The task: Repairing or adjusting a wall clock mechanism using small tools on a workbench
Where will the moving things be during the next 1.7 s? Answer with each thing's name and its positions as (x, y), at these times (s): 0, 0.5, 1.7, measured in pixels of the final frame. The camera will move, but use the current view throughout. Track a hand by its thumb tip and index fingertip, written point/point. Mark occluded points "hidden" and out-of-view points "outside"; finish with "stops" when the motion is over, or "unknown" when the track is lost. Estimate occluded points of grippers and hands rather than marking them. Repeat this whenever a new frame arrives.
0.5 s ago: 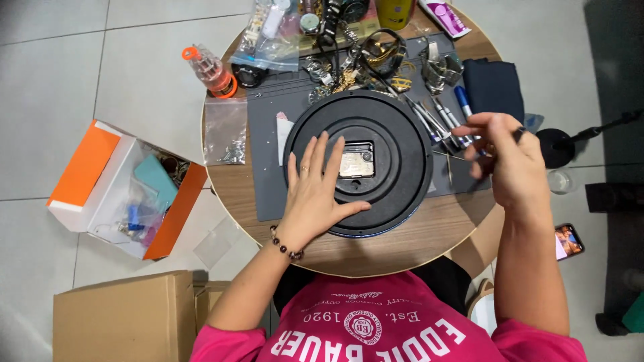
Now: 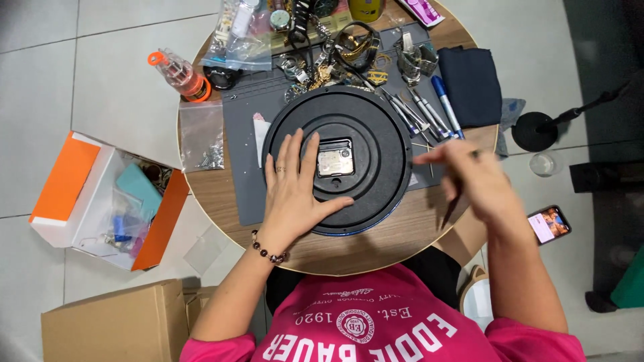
thin black hand tool: (452, 204) (428, 221) (426, 171)
left hand: (354, 205)/(316, 136) (354, 195)/(317, 138) (272, 182)/(278, 174)
right hand: (448, 144)/(426, 162) (445, 166)/(412, 160) (408, 159)/(403, 145)

